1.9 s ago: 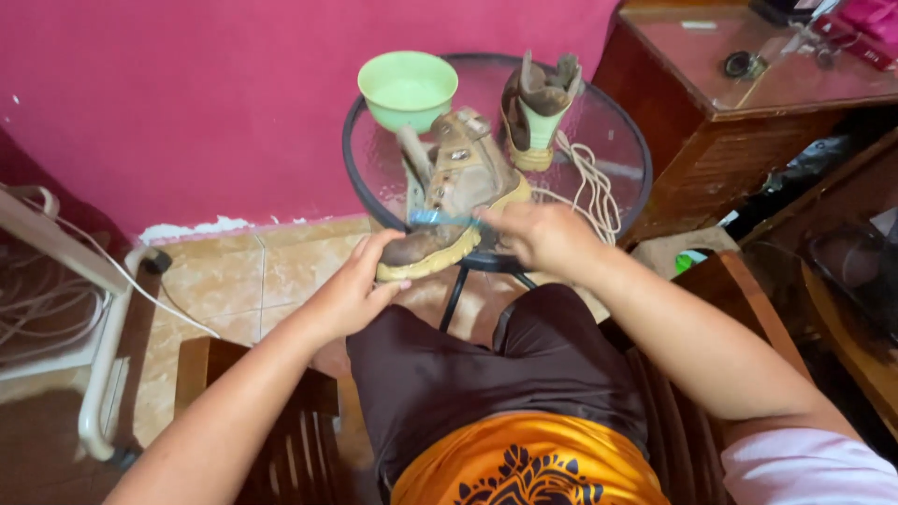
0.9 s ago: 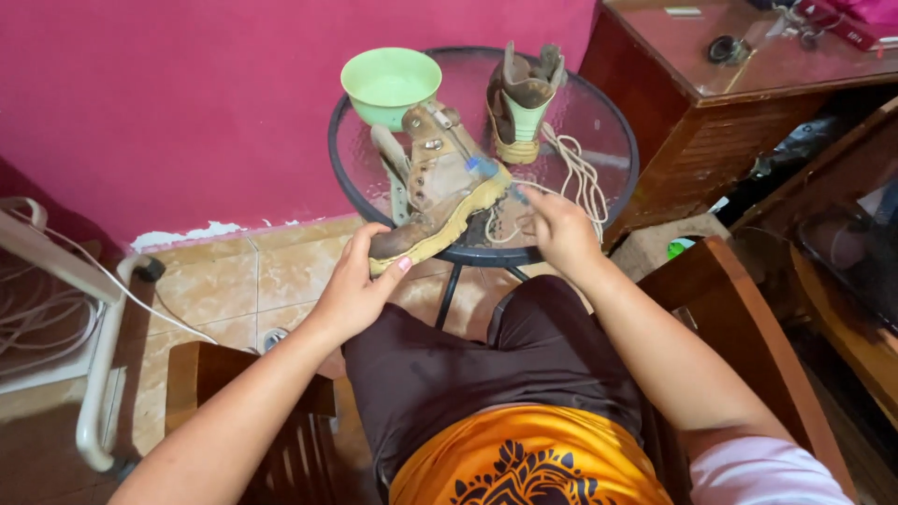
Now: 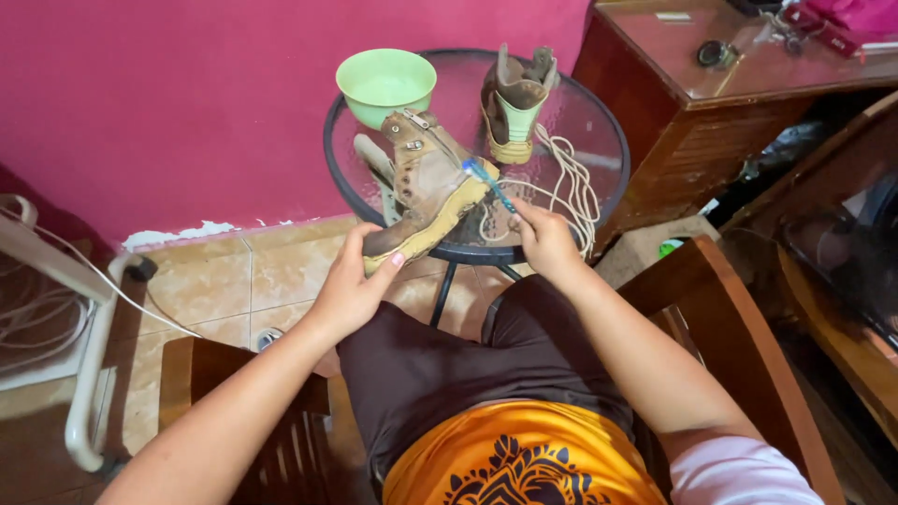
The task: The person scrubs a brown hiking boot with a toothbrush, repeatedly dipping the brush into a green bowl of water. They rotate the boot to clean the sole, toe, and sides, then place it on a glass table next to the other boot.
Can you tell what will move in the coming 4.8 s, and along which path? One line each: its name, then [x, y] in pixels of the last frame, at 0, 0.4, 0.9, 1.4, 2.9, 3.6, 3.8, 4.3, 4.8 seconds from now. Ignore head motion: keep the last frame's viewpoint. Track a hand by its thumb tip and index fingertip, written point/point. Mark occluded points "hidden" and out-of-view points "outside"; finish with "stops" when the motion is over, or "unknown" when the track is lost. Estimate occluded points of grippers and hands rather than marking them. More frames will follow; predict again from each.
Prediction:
brown hiking boot with yellow sole: [425, 192] [436, 189] [441, 187] [452, 189] [447, 191] [458, 199] [459, 201] stops
blue toothbrush: [492, 187] [476, 210] [460, 228] [464, 226] [453, 213] [474, 174] [458, 210] [466, 213] [511, 164]
left hand: [402, 255]/[384, 226] [414, 263]/[392, 226] [412, 260]/[393, 225] [413, 262]/[398, 227] [404, 262]/[394, 228] [418, 275]/[407, 234] [419, 280]/[410, 237] [422, 281]/[411, 238] [426, 286]/[415, 242]
right hand: [516, 222]/[505, 204] [515, 248]/[495, 229] [496, 262]/[480, 241] [497, 247]/[488, 238] [493, 238]/[479, 221] [518, 191]/[506, 181] [511, 224]/[497, 214] [510, 236]/[505, 228] [548, 191]/[544, 179]

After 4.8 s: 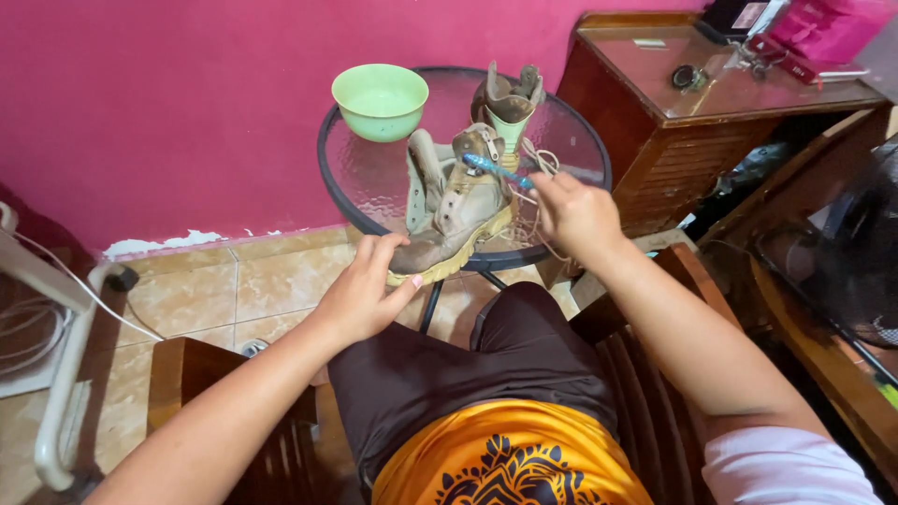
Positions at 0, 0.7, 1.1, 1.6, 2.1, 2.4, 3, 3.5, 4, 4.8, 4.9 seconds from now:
brown hiking boot with yellow sole: [456, 205] [446, 196] [443, 197] [434, 192] [434, 194] [438, 199] [435, 196] [432, 194] stops
blue toothbrush: [500, 171] [477, 221] [477, 222] [495, 216] [508, 195] [506, 205] [498, 202] [498, 198] [484, 194] [499, 186] [493, 186]
left hand: [418, 286]/[407, 244] [411, 274]/[398, 237] [398, 268]/[389, 232] [396, 260]/[381, 226] [399, 257]/[385, 225] stops
right hand: [535, 197]/[531, 185] [509, 248]/[502, 234] [503, 250]/[500, 238] [512, 248]/[508, 240] [527, 227]/[519, 222] [521, 238]/[517, 232] [515, 242]/[507, 229] [517, 244]/[506, 214] [506, 241]/[489, 211] [517, 228]/[503, 198] [507, 241]/[493, 210]

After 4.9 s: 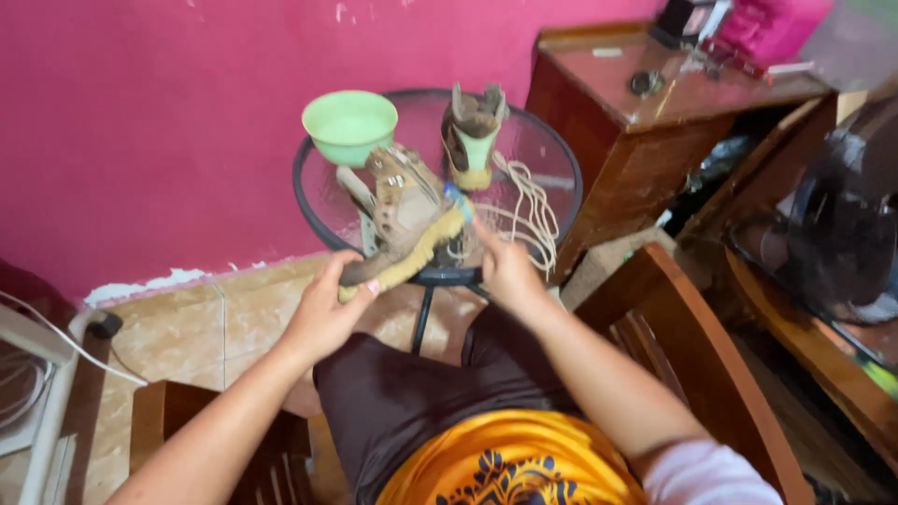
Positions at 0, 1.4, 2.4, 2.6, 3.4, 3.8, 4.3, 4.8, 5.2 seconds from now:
blue toothbrush: [464, 209] [470, 223] [458, 220] [445, 223] [451, 213] [440, 222] [444, 222] [454, 221] [445, 209]
left hand: [378, 290]/[364, 260] [380, 289]/[363, 263] [387, 294]/[369, 268] [383, 289]/[366, 266] [387, 295]/[370, 270] [390, 296]/[373, 271] [394, 301]/[378, 272] stops
right hand: [484, 261]/[467, 232] [498, 258]/[480, 235] [466, 260]/[460, 228] [453, 268]/[446, 231] [468, 253]/[452, 226] [460, 272]/[446, 242] [468, 275]/[453, 243] [475, 274]/[458, 241] [468, 254]/[451, 224]

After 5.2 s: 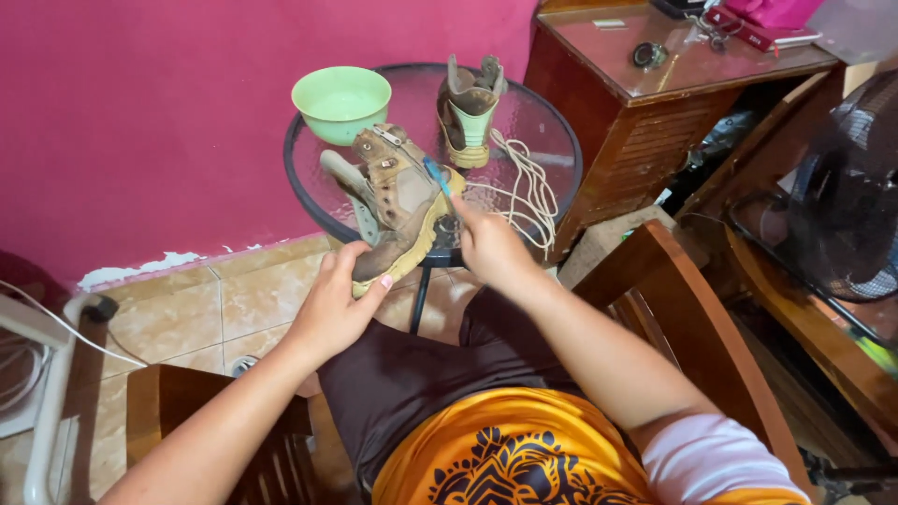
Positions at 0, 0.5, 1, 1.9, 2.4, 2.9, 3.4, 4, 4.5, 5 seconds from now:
brown hiking boot with yellow sole: [400, 203] [402, 207] [405, 207] [435, 214] [438, 216] [438, 216] [426, 209] stops
blue toothbrush: [442, 184] [420, 188] [415, 238] [427, 273] [409, 292] [434, 288] [442, 276] [432, 247] [435, 205] [461, 204]
left hand: [389, 281]/[371, 250] [392, 285]/[375, 251] [393, 286]/[371, 248] [417, 307]/[386, 256] [415, 310]/[388, 254] [417, 310]/[385, 255] [409, 289]/[372, 253] [401, 286]/[368, 259] stops
right hand: [466, 230]/[448, 199] [462, 223]/[439, 202] [464, 275]/[438, 255] [470, 301]/[443, 284] [459, 316]/[439, 305] [472, 316]/[454, 300] [477, 304]/[462, 286] [477, 279]/[457, 262] [490, 231]/[462, 217] [502, 231]/[481, 220]

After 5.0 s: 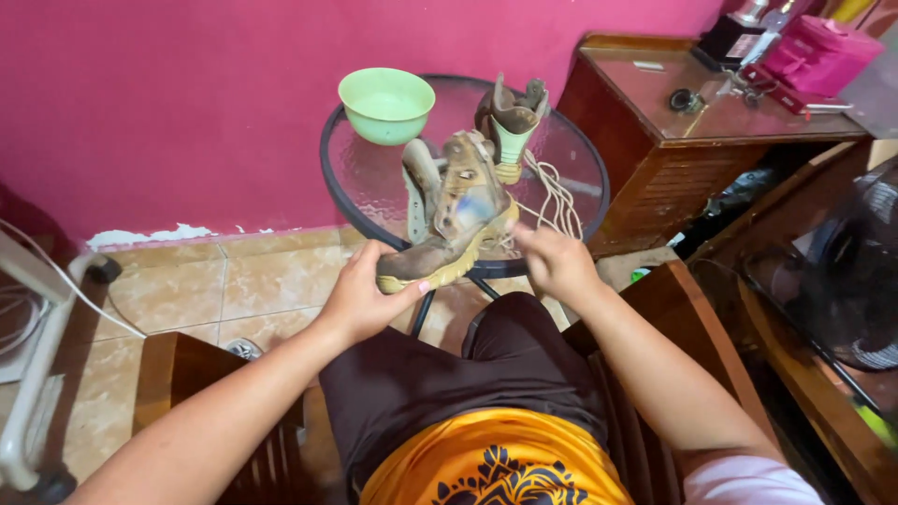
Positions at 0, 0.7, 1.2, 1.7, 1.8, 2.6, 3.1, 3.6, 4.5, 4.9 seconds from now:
brown hiking boot with yellow sole: [455, 215] [436, 216] [430, 212] [427, 210] [421, 204] [428, 205] [434, 210] stops
blue toothbrush: [491, 217] [422, 62] [413, 105] [420, 96] [418, 93] [445, 226] [447, 194] [420, 239] [481, 220] [492, 218]
left hand: [427, 287]/[397, 256] [388, 292]/[377, 250] [399, 281]/[374, 243] [392, 271]/[368, 249] [383, 265]/[364, 248] [405, 263]/[373, 252] [412, 272]/[378, 254] stops
right hand: [528, 249]/[509, 236] [468, 88]/[435, 62] [438, 89]/[438, 101] [441, 92]/[461, 105] [441, 93]/[458, 106] [495, 258]/[469, 242] [492, 224]/[472, 212] [476, 264]/[450, 247] [509, 261]/[493, 241] [521, 259]/[506, 241]

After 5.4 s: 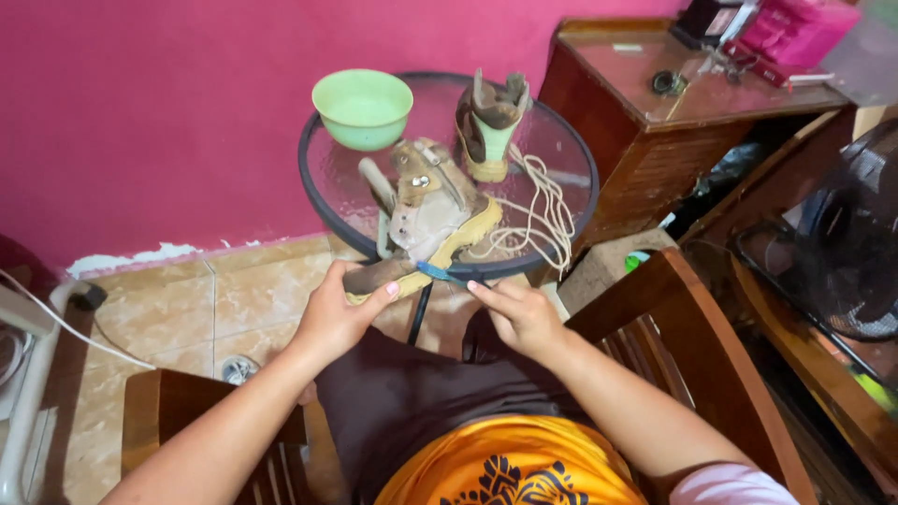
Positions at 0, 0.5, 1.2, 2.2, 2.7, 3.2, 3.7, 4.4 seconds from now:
brown hiking boot with yellow sole: [425, 219] [426, 222] [430, 230] [430, 232] [428, 232] [430, 231] stops
blue toothbrush: [446, 276] [459, 248] [450, 192] [456, 192] [451, 170] [452, 154] [464, 159] [456, 159]
left hand: [399, 285]/[366, 271] [404, 291]/[368, 273] [410, 302]/[374, 277] stops
right hand: [491, 300]/[469, 287] [506, 274]/[485, 263] [516, 205]/[487, 192] [535, 204]/[491, 189] [522, 181]/[489, 174] [501, 168]/[497, 158] [525, 172]/[499, 161] [517, 176]/[490, 163]

